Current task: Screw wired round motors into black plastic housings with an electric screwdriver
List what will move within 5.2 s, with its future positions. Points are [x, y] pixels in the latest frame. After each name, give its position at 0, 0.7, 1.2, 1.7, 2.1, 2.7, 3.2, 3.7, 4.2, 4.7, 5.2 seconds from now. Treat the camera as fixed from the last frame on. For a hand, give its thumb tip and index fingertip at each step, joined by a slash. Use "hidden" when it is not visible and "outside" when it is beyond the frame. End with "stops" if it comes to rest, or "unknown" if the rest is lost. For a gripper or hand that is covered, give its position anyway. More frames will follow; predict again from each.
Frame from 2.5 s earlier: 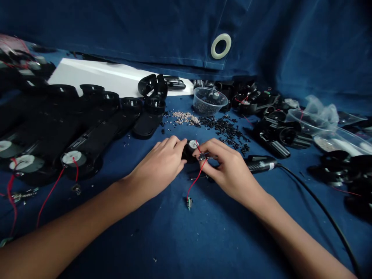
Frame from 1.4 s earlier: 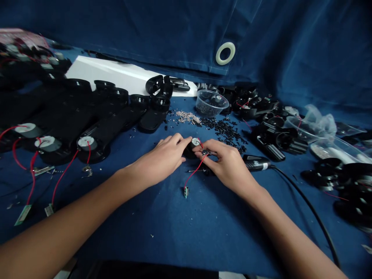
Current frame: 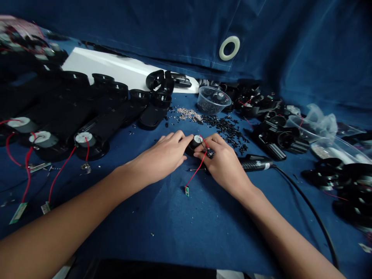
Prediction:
round motor with red wire on black base: [197, 144] [198, 142] [202, 140] stops
black corded electric screwdriver: [247, 164] [247, 164] [247, 164] [247, 164] [247, 164] [247, 164] [247, 164] [238, 165] [252, 164] [287, 168] [279, 166]
left hand: [185, 156]/[196, 138] [192, 158]/[197, 133] [197, 152]/[204, 134] [208, 129]/[209, 131] [203, 143]/[206, 135] [195, 131]/[205, 126] [189, 113]/[187, 114] [187, 114]/[186, 114] [188, 111]/[189, 114] [206, 129]/[204, 129] [210, 163]/[209, 162]
right hand: [202, 153]/[197, 153] [223, 146]/[218, 140] [227, 139]/[223, 136] [228, 131]/[220, 137] [225, 149]/[218, 152] [218, 163]/[208, 147] [249, 155]/[254, 153] [244, 150]/[276, 154] [257, 155]/[267, 152] [306, 159]/[289, 158] [298, 157]/[282, 158]

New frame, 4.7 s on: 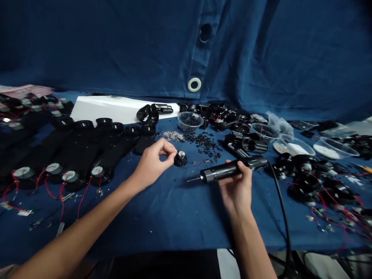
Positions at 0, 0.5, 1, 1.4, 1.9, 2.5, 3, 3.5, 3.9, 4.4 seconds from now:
black corded electric screwdriver: [231, 169] [228, 168] [225, 167] [223, 167] [220, 168] [218, 174] [206, 178] stops
left hand: [174, 154]/[172, 154] [181, 174]/[182, 173] [183, 175]/[183, 176] [181, 173]/[179, 176] [191, 187]/[188, 169] [182, 177]/[182, 169] [188, 168]/[189, 164] [187, 172]/[187, 170] [182, 171]/[186, 172] [177, 158]/[179, 159]
right hand: [239, 162]/[232, 163] [236, 161]/[230, 163] [234, 161]/[229, 163] [231, 160]/[225, 163] [226, 161]/[221, 166] [221, 169]/[250, 159] [189, 166]/[185, 164] [191, 162]/[183, 156] [179, 156]/[180, 153] [185, 157]/[179, 152]

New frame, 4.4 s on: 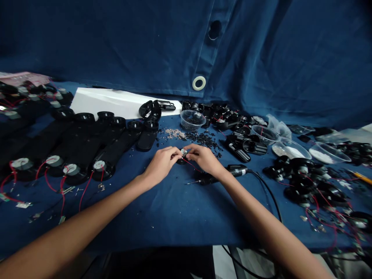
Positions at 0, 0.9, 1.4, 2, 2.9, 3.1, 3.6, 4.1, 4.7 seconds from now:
round motor with red wire on black base: [183, 155] [184, 153] [185, 153] [184, 162] [185, 161] [185, 161] [184, 160] [184, 160] [189, 167]
black corded electric screwdriver: [216, 175] [216, 175] [219, 175] [252, 168] [233, 166] [239, 166] [245, 147] [245, 150] [239, 152]
left hand: [180, 156]/[183, 157] [183, 160]/[182, 161] [184, 161]/[184, 161] [182, 170]/[186, 165] [190, 176]/[189, 181] [192, 183]/[191, 170] [182, 167]/[184, 167] [182, 169]/[184, 168] [185, 173]/[187, 174]
right hand: [188, 155]/[182, 150] [188, 157]/[185, 158] [215, 164]/[244, 165] [263, 155]/[255, 159] [238, 155]/[235, 163] [248, 153]/[244, 160] [251, 137]/[246, 140] [252, 144]/[248, 146] [239, 147]/[238, 150]

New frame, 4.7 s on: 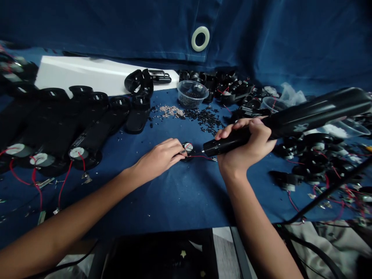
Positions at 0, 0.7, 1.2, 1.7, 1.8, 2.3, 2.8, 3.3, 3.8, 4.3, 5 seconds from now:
round motor with red wire on black base: [188, 150] [187, 150] [186, 150] [185, 150] [184, 150] [184, 150] [185, 149] [181, 147] [179, 146] [185, 152] [185, 152]
black corded electric screwdriver: [273, 126] [257, 124] [248, 109] [236, 86] [234, 86] [233, 88] [249, 95] [249, 152] [247, 151] [258, 118] [248, 116]
left hand: [184, 157]/[186, 157] [185, 156]/[185, 158] [184, 157]/[185, 157] [184, 156]/[186, 157] [184, 156]/[186, 158] [184, 156]/[186, 157] [185, 156]/[185, 157] [177, 157]/[176, 153] [175, 150]/[176, 152] [179, 162]/[181, 157] [180, 157]/[181, 157]
right hand: [258, 120]/[257, 125] [236, 121]/[240, 125] unknown

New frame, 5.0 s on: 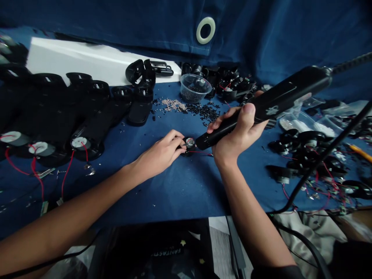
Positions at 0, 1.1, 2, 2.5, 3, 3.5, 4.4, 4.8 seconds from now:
round motor with red wire on black base: [189, 145] [188, 146] [187, 147] [188, 147] [180, 142] [180, 141] [179, 139] [179, 134]
black corded electric screwdriver: [262, 107] [261, 102] [247, 105] [254, 102] [269, 129] [239, 145] [229, 152] [233, 156]
left hand: [184, 150]/[185, 150] [183, 151]/[185, 149] [182, 150]/[186, 149] [183, 149]/[187, 149] [175, 148]/[174, 149] [176, 147]/[175, 148] [175, 145]/[174, 144] [174, 139]/[174, 139]
right hand: [250, 106]/[267, 88] [236, 102]/[268, 84] [217, 115]/[235, 88] [221, 113]/[237, 85] [272, 115]/[273, 122] [237, 135]/[256, 133] [232, 144]/[246, 140] [237, 150]/[240, 142]

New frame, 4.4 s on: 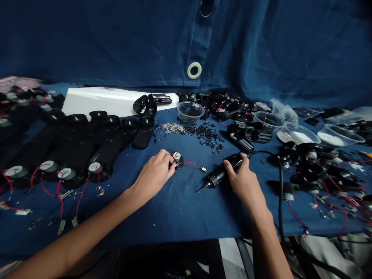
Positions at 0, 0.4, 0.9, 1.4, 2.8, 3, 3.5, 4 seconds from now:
round motor with red wire on black base: [177, 159] [176, 154] [178, 150] [179, 150] [181, 140] [181, 145] [182, 158] [184, 158]
black plastic housing: [159, 97] [159, 97] [159, 97] [159, 97] [162, 91] [161, 77] [159, 165] [165, 161]
left hand: [173, 164]/[172, 164] [172, 159]/[172, 159] [176, 158]/[176, 155] [177, 160]/[176, 156] [164, 87]/[164, 85] [163, 80]/[163, 75] [162, 181]/[164, 169] [166, 168]/[174, 163]
right hand: [226, 161]/[240, 156] [230, 166]/[235, 159] [222, 167]/[229, 155] [221, 169]/[224, 157] [174, 159]/[169, 146] [179, 152]/[177, 140] [183, 158]/[181, 153] [185, 160]/[181, 155]

